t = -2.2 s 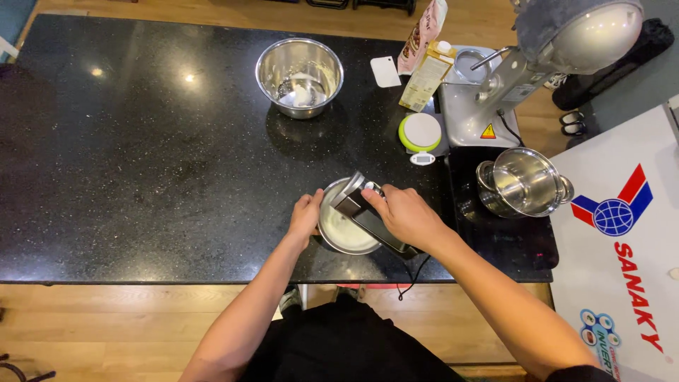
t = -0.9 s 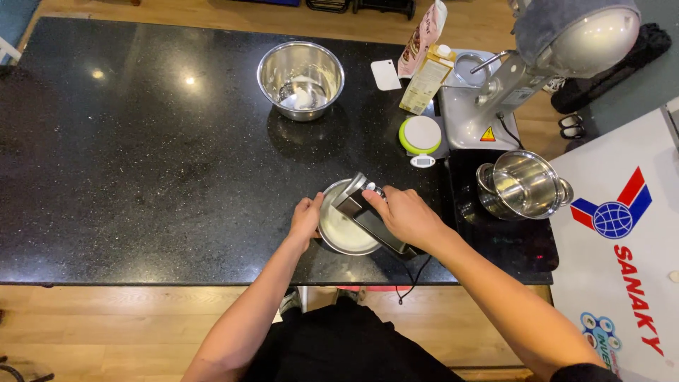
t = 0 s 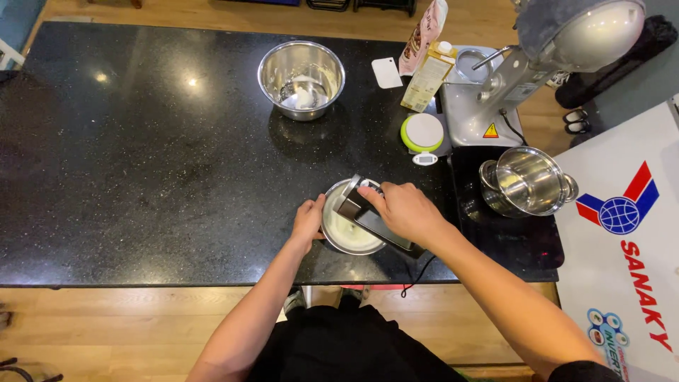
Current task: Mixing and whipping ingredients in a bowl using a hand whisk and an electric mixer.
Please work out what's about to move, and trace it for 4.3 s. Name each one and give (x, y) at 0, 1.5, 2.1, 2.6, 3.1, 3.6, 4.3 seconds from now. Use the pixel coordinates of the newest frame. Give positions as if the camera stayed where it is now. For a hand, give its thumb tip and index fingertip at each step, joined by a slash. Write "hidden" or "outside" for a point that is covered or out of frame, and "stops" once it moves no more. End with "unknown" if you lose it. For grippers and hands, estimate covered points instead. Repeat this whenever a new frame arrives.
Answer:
left hand: (321, 194)/(322, 210) (314, 199)/(324, 215) (329, 185)/(334, 201) (325, 187)/(329, 200) (324, 189)/(330, 203) stops
right hand: (364, 188)/(385, 206) (370, 185)/(391, 202) (378, 181)/(395, 198) (377, 183)/(394, 199) (376, 184)/(393, 200) (379, 181)/(391, 203) (371, 211)/(385, 175)

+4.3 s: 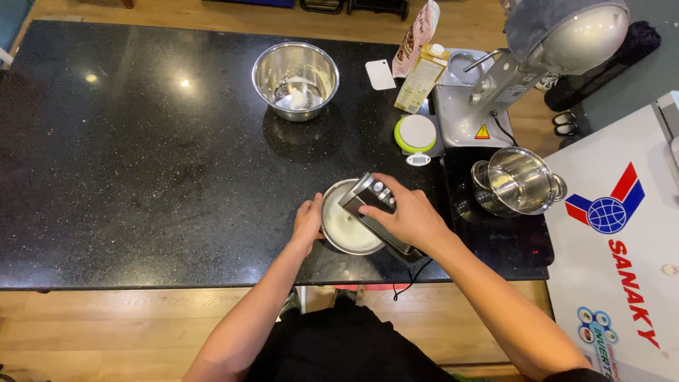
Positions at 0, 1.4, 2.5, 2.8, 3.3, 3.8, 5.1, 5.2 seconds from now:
left hand: (320, 194)/(324, 209) (319, 196)/(327, 211) (321, 195)/(326, 209) (323, 194)/(328, 209) (309, 217)/(326, 232) (318, 216)/(337, 234) (309, 197)/(325, 213) (314, 196)/(328, 212)

